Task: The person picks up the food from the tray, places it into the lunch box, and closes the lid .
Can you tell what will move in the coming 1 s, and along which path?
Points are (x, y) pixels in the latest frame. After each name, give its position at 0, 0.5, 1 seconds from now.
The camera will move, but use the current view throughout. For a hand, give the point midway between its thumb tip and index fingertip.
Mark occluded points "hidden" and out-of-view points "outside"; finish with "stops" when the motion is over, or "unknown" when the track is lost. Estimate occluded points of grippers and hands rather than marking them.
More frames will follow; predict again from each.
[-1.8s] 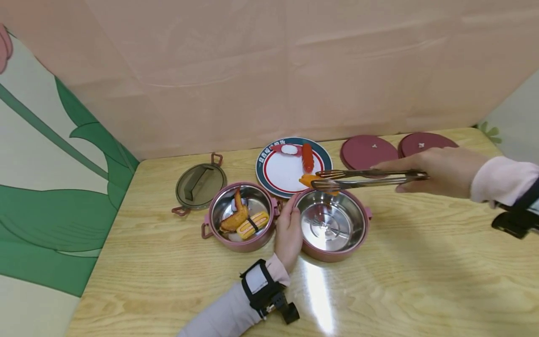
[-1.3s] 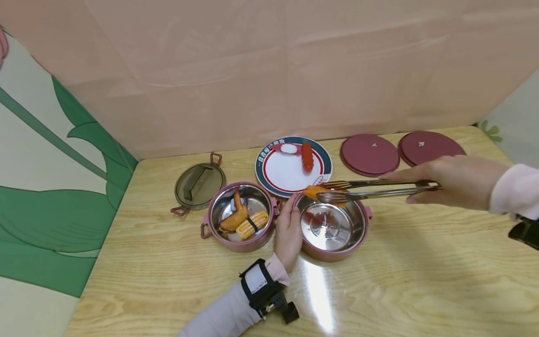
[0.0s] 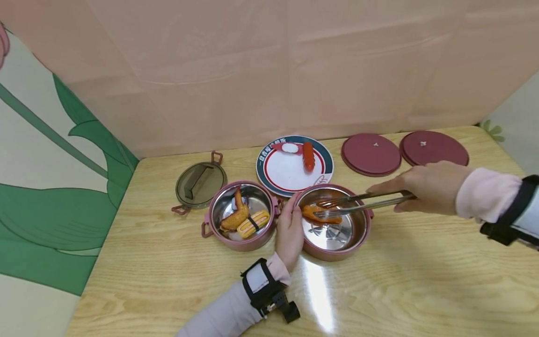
metal tongs: (365, 203) (367, 185) hidden
right hand: (395, 205) (396, 190) unknown

